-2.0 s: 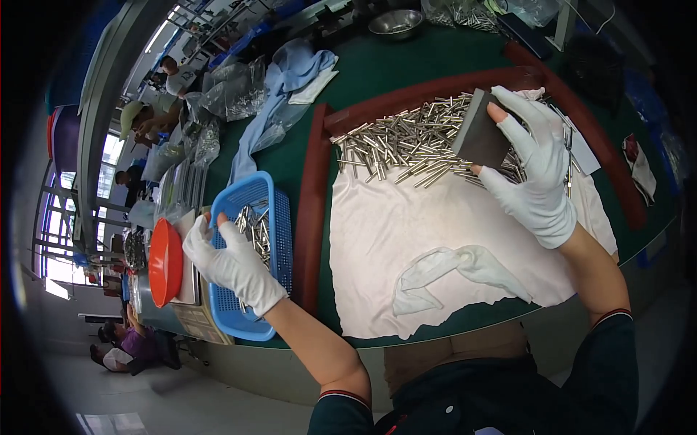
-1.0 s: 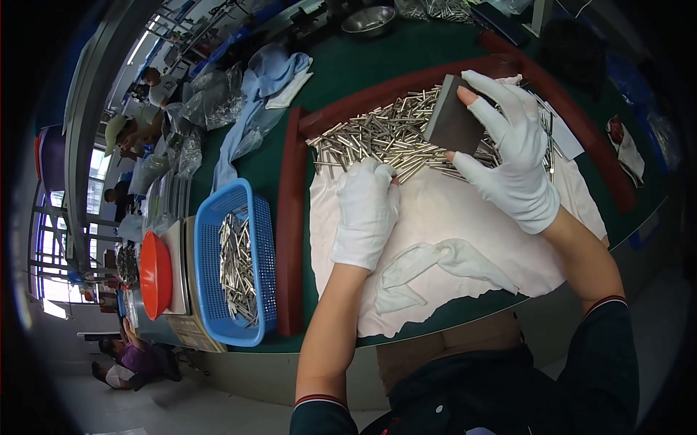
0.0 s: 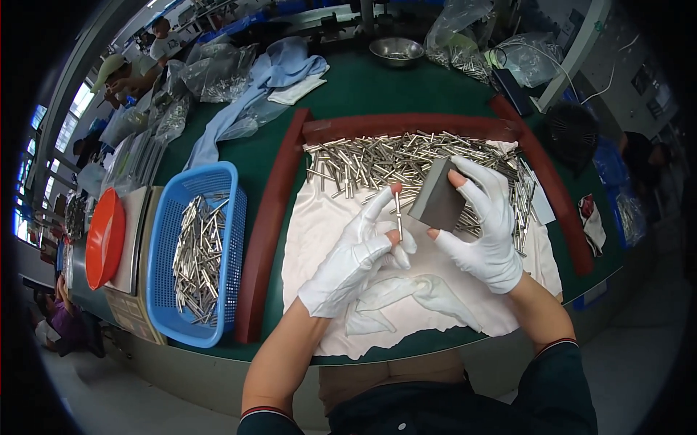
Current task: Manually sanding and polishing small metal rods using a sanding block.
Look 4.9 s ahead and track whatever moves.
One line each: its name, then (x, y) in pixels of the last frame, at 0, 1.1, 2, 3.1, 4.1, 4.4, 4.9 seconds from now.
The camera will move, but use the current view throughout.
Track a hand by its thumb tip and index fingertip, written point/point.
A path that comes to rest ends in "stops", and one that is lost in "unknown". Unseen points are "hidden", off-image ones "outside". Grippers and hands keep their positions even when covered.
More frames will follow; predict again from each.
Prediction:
small metal rod: (399, 215) (416, 239) (409, 233) (412, 216) (421, 227) (418, 233) (411, 228)
left hand: (400, 235)/(395, 192) (417, 248)/(423, 217) (411, 244)/(419, 212) (412, 239)/(412, 199) (428, 256)/(426, 212) (421, 255)/(418, 210) (419, 255)/(411, 209)
right hand: (437, 231)/(447, 174) (430, 245)/(435, 181) (430, 241)/(440, 179) (439, 234)/(457, 186) (437, 237)/(458, 185) (432, 244)/(459, 184) (431, 246)/(458, 189)

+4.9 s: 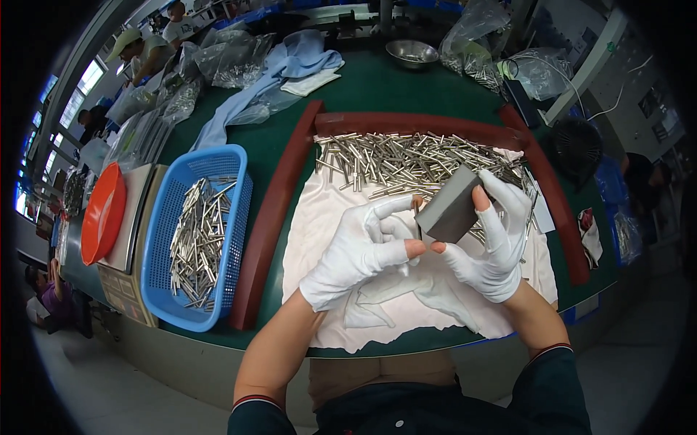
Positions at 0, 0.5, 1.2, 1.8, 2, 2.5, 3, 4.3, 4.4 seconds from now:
left hand: (426, 250)/(418, 206) (430, 252)/(421, 207) (424, 251)/(418, 207) (418, 246)/(413, 187) (417, 245)/(415, 187) (419, 245)/(419, 192) (419, 242)/(421, 191) (418, 233)/(424, 190) (419, 234)/(422, 190)
right hand: (436, 244)/(469, 188) (436, 246)/(466, 190) (438, 243)/(467, 186) (438, 239)/(476, 174) (437, 240)/(470, 175) (437, 238)/(467, 174) (438, 237)/(469, 176) (439, 233)/(479, 172) (439, 233)/(478, 170)

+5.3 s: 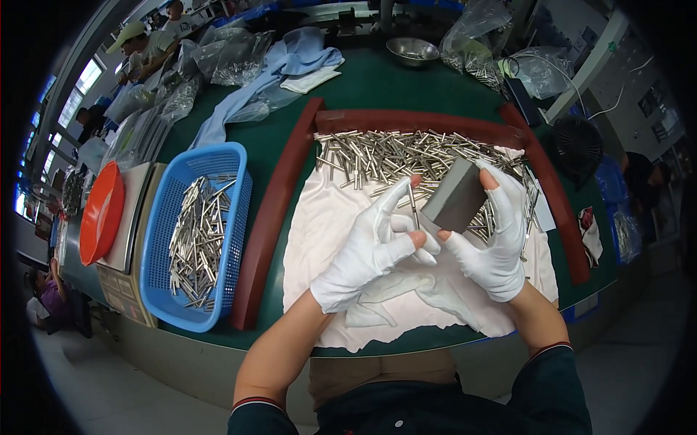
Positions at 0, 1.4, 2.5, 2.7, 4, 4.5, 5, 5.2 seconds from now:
small metal rod: (414, 207) (421, 217) (420, 218) (420, 218) (423, 222) (424, 222) (424, 220) (421, 217)
left hand: (425, 237)/(408, 183) (427, 242)/(421, 197) unknown
right hand: (447, 230)/(479, 169) (449, 235)/(469, 179) (450, 235)/(465, 172) (450, 235)/(465, 170) (454, 238)/(465, 174) (455, 238)/(464, 172) (458, 231)/(479, 161) (455, 235)/(472, 164)

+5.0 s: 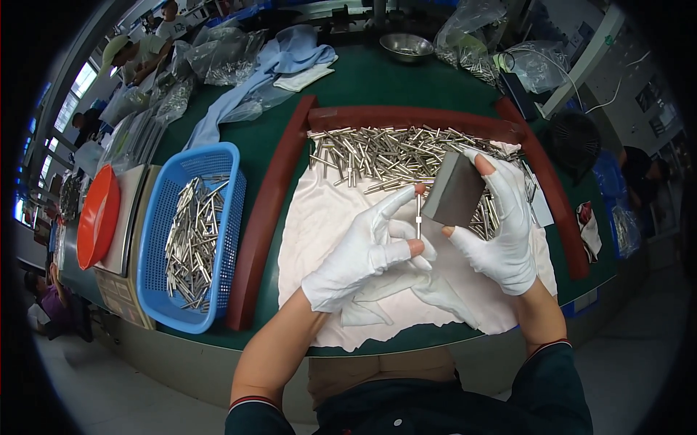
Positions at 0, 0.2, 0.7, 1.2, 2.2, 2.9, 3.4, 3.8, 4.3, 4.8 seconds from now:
left hand: (426, 247)/(418, 193) (425, 242)/(416, 189) (422, 240)/(416, 192) (424, 234)/(417, 190) (416, 241)/(405, 186) (416, 239)/(404, 181) (418, 240)/(405, 182) (419, 244)/(404, 184) (416, 241)/(402, 183) (422, 245)/(407, 190)
right hand: (454, 227)/(473, 155) (450, 232)/(466, 159) (446, 233)/(464, 163) (450, 230)/(460, 169) (453, 224)/(460, 173) (454, 220)/(472, 170) (450, 224)/(463, 175) (446, 228)/(469, 179) (445, 225)/(474, 168) (448, 227)/(463, 165)

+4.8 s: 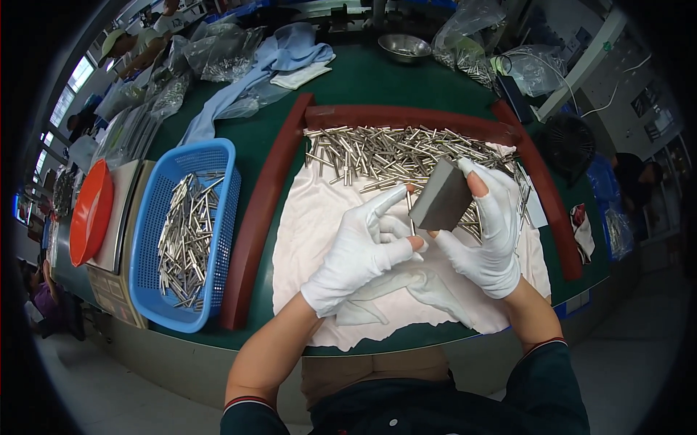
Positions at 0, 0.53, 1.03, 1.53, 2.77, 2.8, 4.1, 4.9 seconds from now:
dark gray sanding block: (441, 197) (456, 186) (447, 188) (445, 192) (440, 197) (441, 197) (461, 177) (473, 167)
small metal rod: (411, 213) (404, 206) (410, 209) (410, 208) (411, 211) (411, 211) (386, 194) (328, 189)
left hand: (418, 244)/(404, 190) (416, 235)/(398, 185) (417, 240)/(403, 184) (420, 236)/(409, 183) (418, 240)/(407, 187) (417, 242)/(407, 188) (387, 224)/(382, 169) (304, 203)/(312, 181)
right hand: (444, 227)/(461, 166) (454, 221)/(477, 158) (448, 222)/(465, 162) (442, 227)/(465, 158) (445, 228)/(464, 163) (445, 228)/(462, 165) (453, 209)/(483, 149) (464, 198)/(498, 143)

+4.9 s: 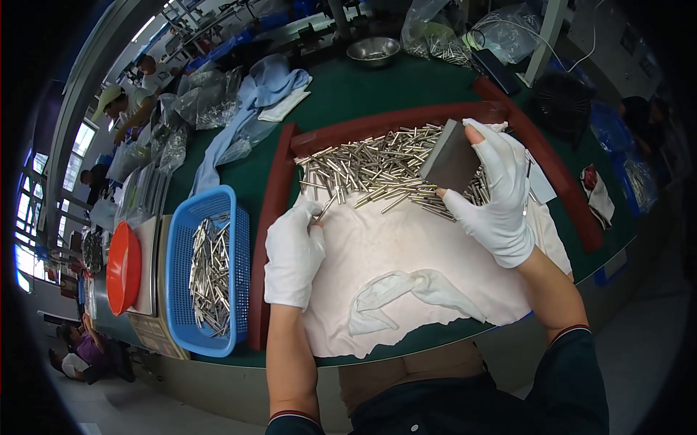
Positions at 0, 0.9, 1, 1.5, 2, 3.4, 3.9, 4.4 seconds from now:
dark gray sanding block: (450, 158) (487, 134) (487, 131) (475, 143) (466, 142) (458, 146) (457, 147) (453, 150)
small metal rod: (326, 208) (212, 209) (210, 222) (231, 198) (324, 192) (213, 232) hidden hidden
left hand: (306, 225)/(309, 204) (212, 218)/(207, 212) (200, 225)/(195, 220) (215, 211)/(213, 205) (308, 199)/(321, 207) (204, 226)/(204, 218) (196, 219)/(205, 212) (323, 194)/(316, 196)
right hand: (453, 189)/(465, 126) (482, 160)/(504, 110) (482, 159)/(503, 104) (474, 169)/(490, 114) (466, 171)/(481, 115) (460, 175)/(470, 121) (460, 176)/(468, 121) (455, 180)/(463, 126)

